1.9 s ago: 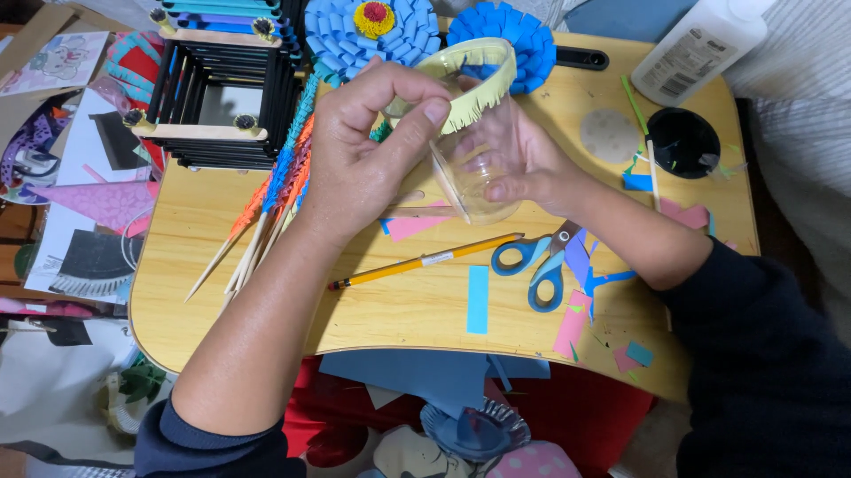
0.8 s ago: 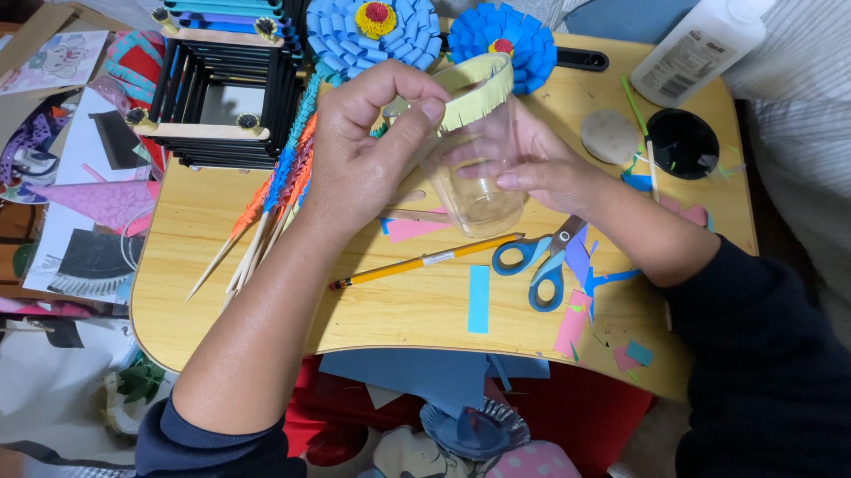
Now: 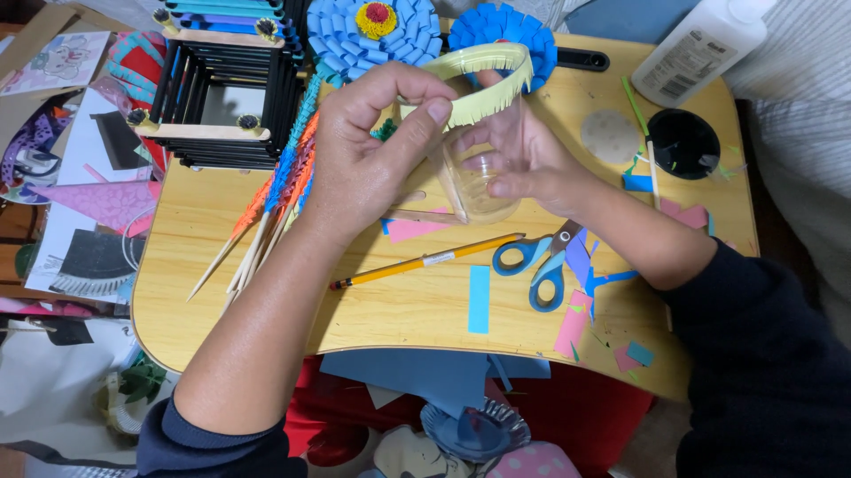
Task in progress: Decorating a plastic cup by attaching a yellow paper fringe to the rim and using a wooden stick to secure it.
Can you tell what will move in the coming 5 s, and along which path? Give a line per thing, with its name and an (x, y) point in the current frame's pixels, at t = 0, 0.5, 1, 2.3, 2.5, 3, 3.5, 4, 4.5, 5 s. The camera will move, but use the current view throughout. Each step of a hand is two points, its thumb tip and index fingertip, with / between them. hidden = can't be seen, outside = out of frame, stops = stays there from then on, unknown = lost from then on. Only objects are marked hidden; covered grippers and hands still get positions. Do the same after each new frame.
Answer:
clear plastic cup with yellow paper fringe: (476, 133) (479, 132) (482, 125) (492, 109) stops
left hand: (442, 103)/(447, 109) (441, 103)/(448, 108) (455, 120)/(461, 116) (485, 160)/(486, 148) (483, 156)/(484, 147) (482, 154)/(482, 147) (480, 156)/(480, 149) (478, 154)/(477, 149) (471, 154)/(477, 148) (481, 161)/(496, 118)
right hand: (487, 188)/(479, 73) (496, 170)/(469, 72) (493, 179)/(478, 68) (503, 166)/(514, 139) (499, 160)/(512, 150) (505, 154)/(512, 154) (506, 167)/(513, 150) (523, 152)/(518, 155) (510, 155)/(513, 158) (525, 167)/(520, 147)

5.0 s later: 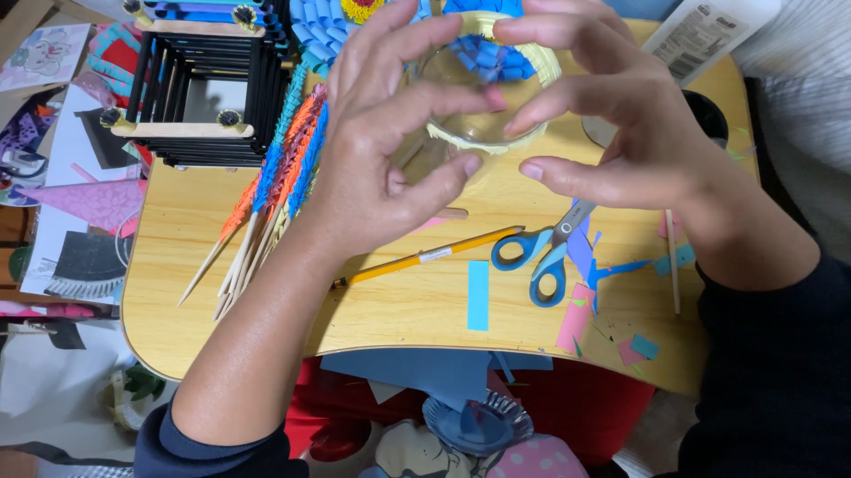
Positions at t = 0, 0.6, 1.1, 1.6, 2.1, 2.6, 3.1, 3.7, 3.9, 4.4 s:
clear plastic cup with yellow paper fringe: (479, 97) (480, 99) (473, 97) (474, 94) (476, 94) (477, 93) (476, 93) (470, 89) (479, 87) (484, 80)
left hand: (475, 154)/(490, 107) (483, 148)/(486, 144) (457, 151)/(460, 141) (468, 145)/(463, 141) (462, 148)/(460, 143) (460, 147)/(461, 143) (462, 146)/(460, 143) (455, 141)/(450, 132) (446, 134)/(452, 117) (454, 131)/(472, 96)
right hand: (522, 158)/(516, 138) (518, 142)/(514, 146) (529, 143)/(516, 134) (507, 156)/(504, 127) (501, 148)/(502, 136) (503, 142)/(504, 142) (491, 142)/(503, 141) (536, 130)/(508, 121) (548, 127)/(515, 131) (542, 107)/(515, 113)

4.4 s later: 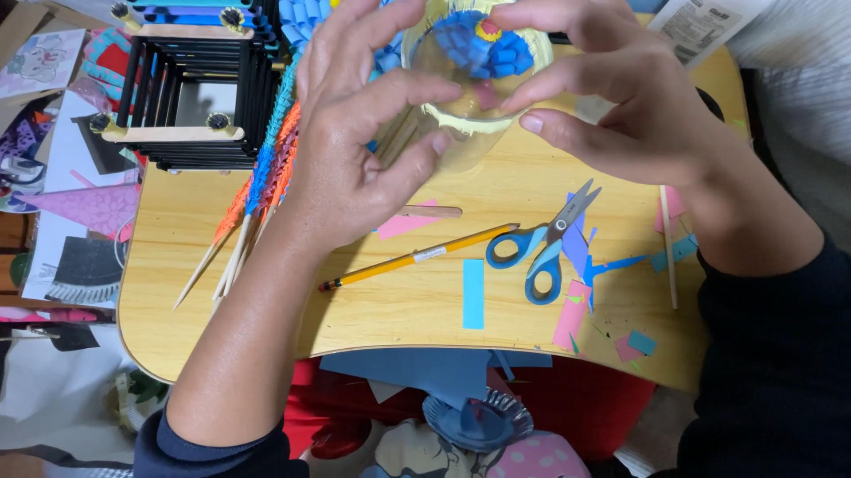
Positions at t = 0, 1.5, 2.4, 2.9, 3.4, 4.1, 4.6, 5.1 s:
clear plastic cup with yellow paper fringe: (472, 80) (474, 78) (481, 83) (492, 86) (483, 93) (480, 93) (479, 90) (481, 100)
left hand: (443, 132)/(460, 96) (444, 123)/(462, 94) (457, 120)/(462, 97) (448, 104)/(458, 77) (485, 149)/(490, 137) (486, 146)/(489, 149) (476, 148)/(481, 125) (371, 57)/(363, 89)
right hand: (531, 106)/(504, 112) (535, 103)/(509, 105) (541, 110)/(525, 101) (541, 125)/(525, 110) (511, 138)/(511, 146) (507, 132)/(514, 143) (518, 130)/(517, 137) outside/(611, 6)

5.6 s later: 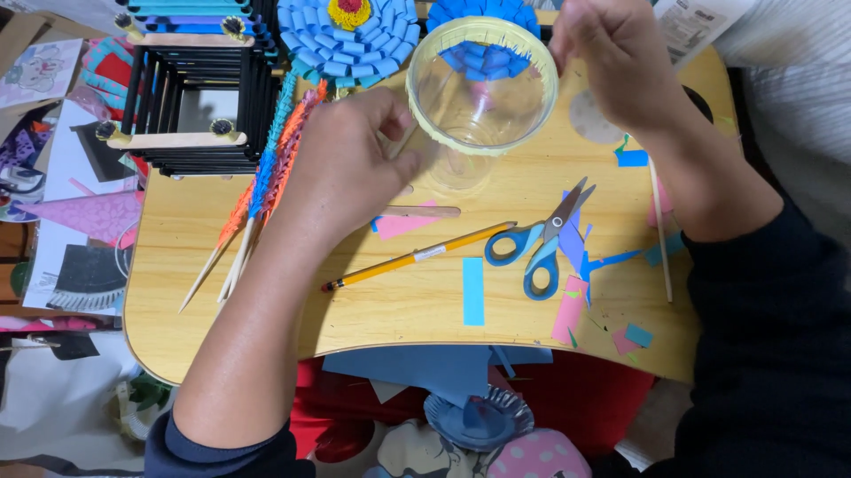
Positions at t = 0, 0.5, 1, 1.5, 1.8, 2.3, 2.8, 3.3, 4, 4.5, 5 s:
clear plastic cup with yellow paper fringe: (477, 102) (499, 112) (566, 94) (609, 104) (617, 105) (596, 90) (568, 105) (561, 112) (562, 110) stops
plain wooden stick: (403, 141) (403, 141) (403, 141) (403, 141) (479, 138) hidden hidden hidden hidden hidden hidden
left hand: (421, 152)/(398, 145) (463, 161)/(440, 148) (423, 123)/(427, 93) (412, 139)/(417, 116) (444, 126)/(424, 134) (446, 128)/(475, 96) (461, 133)/(485, 116) (459, 135)/(485, 122) (451, 138)/(480, 130) (452, 147)/(483, 138) (446, 139)/(478, 129)
right hand: (570, 6)/(556, 65) (535, 175)/(497, 90) (597, 92)/(542, 50) (664, 91)/(601, 59) (677, 87)/(613, 71) (643, 97)/(554, 91) (592, 138)/(537, 102) (569, 158)/(545, 98) (562, 162)/(554, 92) (554, 163)/(561, 92) (544, 166)/(577, 73)

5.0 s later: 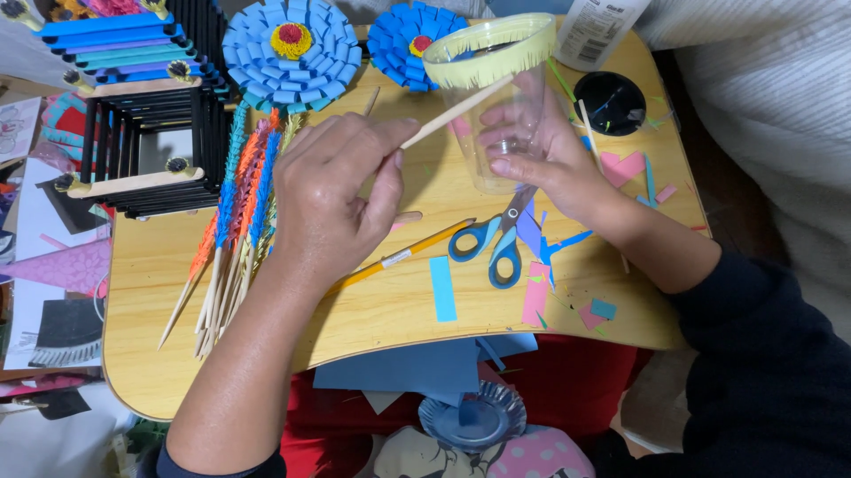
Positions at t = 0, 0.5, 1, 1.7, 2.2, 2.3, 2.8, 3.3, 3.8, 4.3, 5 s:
plain wooden stick: (419, 135) (413, 135) (414, 143) (407, 145) (396, 139) (401, 142) (393, 141) (398, 145) (401, 143) (396, 145) (403, 148)
left hand: (385, 150)/(411, 137) (384, 146)/(409, 132) (386, 151)/(413, 138) (380, 154)/(407, 140) (378, 144)/(399, 132) (381, 147)/(403, 135) (381, 145)/(398, 135) (384, 147)/(397, 144) (386, 145)/(400, 141) (383, 148)/(395, 145) (389, 149)/(401, 150)
right hand: (493, 164)/(510, 73) (493, 166)/(511, 75) (486, 179)/(505, 111) (485, 178)/(498, 86) (488, 178)/(499, 84) (487, 177)/(501, 82) (482, 187)/(493, 93) (481, 193)/(488, 115) (479, 196)/(488, 105) (481, 192)/(488, 116) (477, 195)/(490, 102)

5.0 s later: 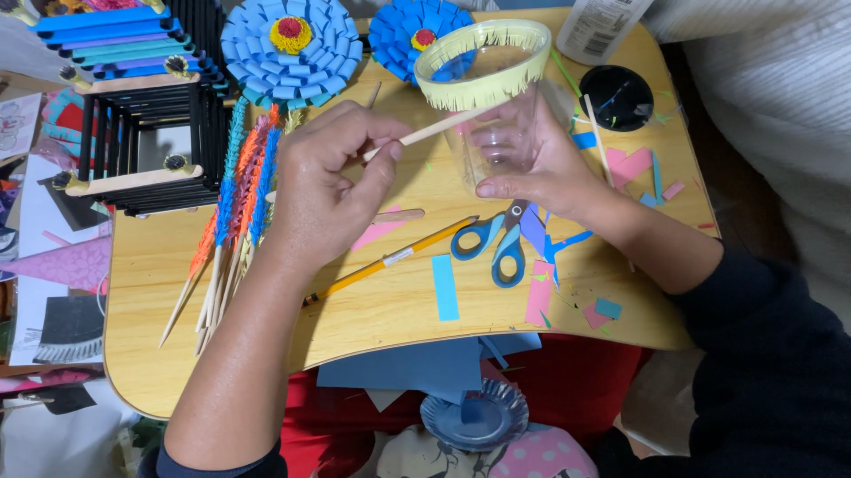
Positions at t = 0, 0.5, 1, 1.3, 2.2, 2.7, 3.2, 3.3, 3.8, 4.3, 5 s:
plain wooden stick: (404, 141) (403, 138) (395, 135) (396, 146) (403, 136) (397, 132) (385, 136) (386, 134) (381, 136) (394, 133) (400, 143)
left hand: (391, 143)/(403, 143) (391, 143)/(401, 143) (383, 140)/(393, 138) (383, 146)/(398, 147) (394, 139)/(405, 140) (386, 138)/(398, 136) (370, 141)/(386, 143) (374, 138)/(388, 137) (368, 141)/(387, 140) (382, 136)/(397, 133) (388, 144)/(402, 143)
right hand: (480, 189)/(494, 95) (486, 169)/(499, 86) (482, 178)/(498, 89) (479, 181)/(492, 99) (476, 187)/(495, 107) (477, 190)/(494, 106) (479, 178)/(494, 93) (478, 180)/(499, 85) (475, 181)/(493, 92) (475, 187)/(490, 104) (469, 190)/(490, 95)

